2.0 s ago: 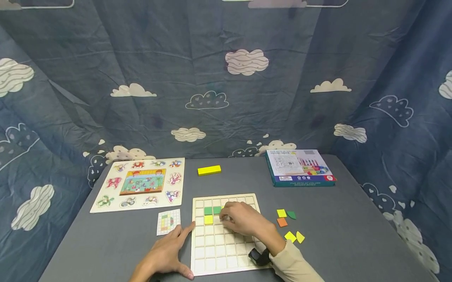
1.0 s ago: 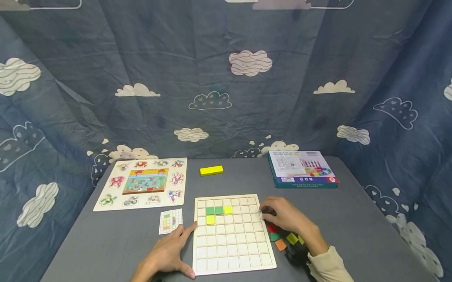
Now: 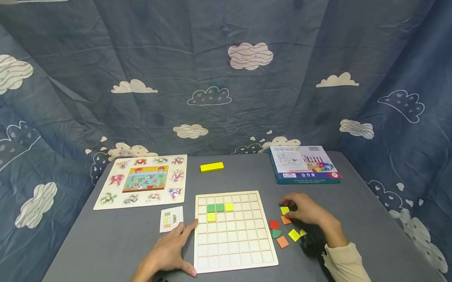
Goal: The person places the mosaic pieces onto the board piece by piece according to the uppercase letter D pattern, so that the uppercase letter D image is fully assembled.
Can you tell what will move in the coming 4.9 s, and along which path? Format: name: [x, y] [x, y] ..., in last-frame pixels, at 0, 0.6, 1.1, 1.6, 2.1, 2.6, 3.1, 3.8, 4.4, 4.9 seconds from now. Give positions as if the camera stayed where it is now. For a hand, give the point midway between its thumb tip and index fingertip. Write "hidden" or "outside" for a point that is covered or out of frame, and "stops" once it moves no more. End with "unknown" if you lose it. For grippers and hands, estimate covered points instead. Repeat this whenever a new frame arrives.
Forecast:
yellow square tile: [285, 210] [285, 211] [286, 211] [285, 211] [285, 212] [278, 207] [264, 202] [243, 202] [220, 213] [213, 222]
right hand: [287, 210] [290, 211] [291, 211] [290, 211] [290, 209] [284, 204] [268, 199] [249, 198] [227, 209] [222, 216]

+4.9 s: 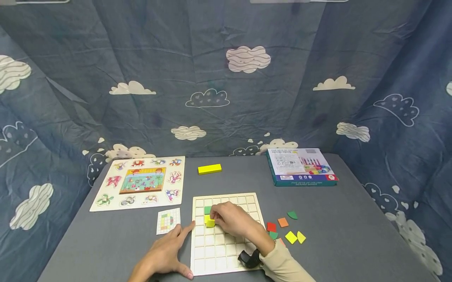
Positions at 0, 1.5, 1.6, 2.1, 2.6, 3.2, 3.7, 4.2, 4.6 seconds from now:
right hand: [219, 218] [218, 225] [218, 225] [217, 225] [217, 225] [217, 227] [218, 226] [237, 227] [260, 237]

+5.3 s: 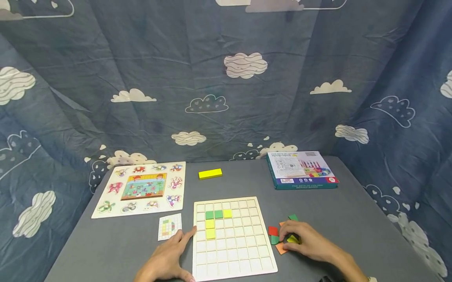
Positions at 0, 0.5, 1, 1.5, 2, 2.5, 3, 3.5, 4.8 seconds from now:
yellow square tile: [292, 240] [294, 241] [291, 238] [286, 236] [281, 233] [263, 233] [245, 232] [228, 234] [211, 244]
right hand: [286, 243] [292, 243] [293, 239] [287, 237] [282, 234] [266, 233] [249, 233] [233, 236] [214, 245]

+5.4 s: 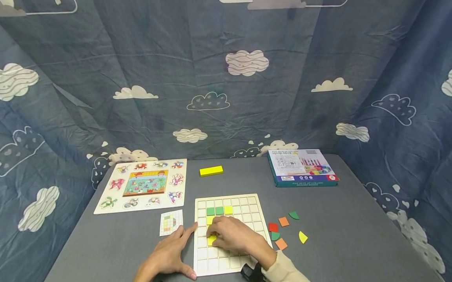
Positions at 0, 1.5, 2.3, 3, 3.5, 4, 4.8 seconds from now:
right hand: [217, 239] [218, 231] [232, 227] [268, 217] [282, 216] [288, 221] [288, 223]

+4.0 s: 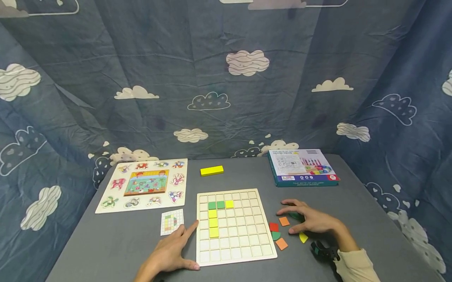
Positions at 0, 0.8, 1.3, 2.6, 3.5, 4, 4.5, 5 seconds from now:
orange square tile: [284, 221] [284, 221] [284, 222] [272, 210] [242, 216] [226, 228] [215, 238] [214, 242]
right hand: [289, 221] [288, 222] [289, 222] [277, 211] [247, 217] [231, 229] [222, 237] [221, 241]

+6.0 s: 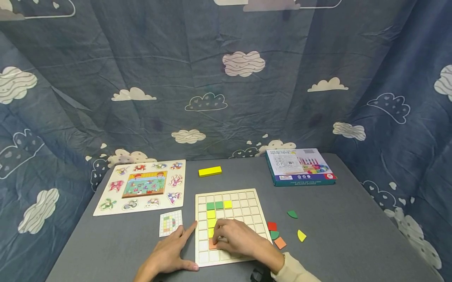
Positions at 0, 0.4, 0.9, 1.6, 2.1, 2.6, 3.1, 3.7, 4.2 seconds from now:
orange square tile: [280, 243] [280, 243] hidden hidden [280, 243] [280, 244] [281, 243] [274, 238] [263, 235]
right hand: [221, 244] [222, 242] [236, 240] [273, 239] [283, 241] [284, 243] [285, 243] [277, 237] [267, 235]

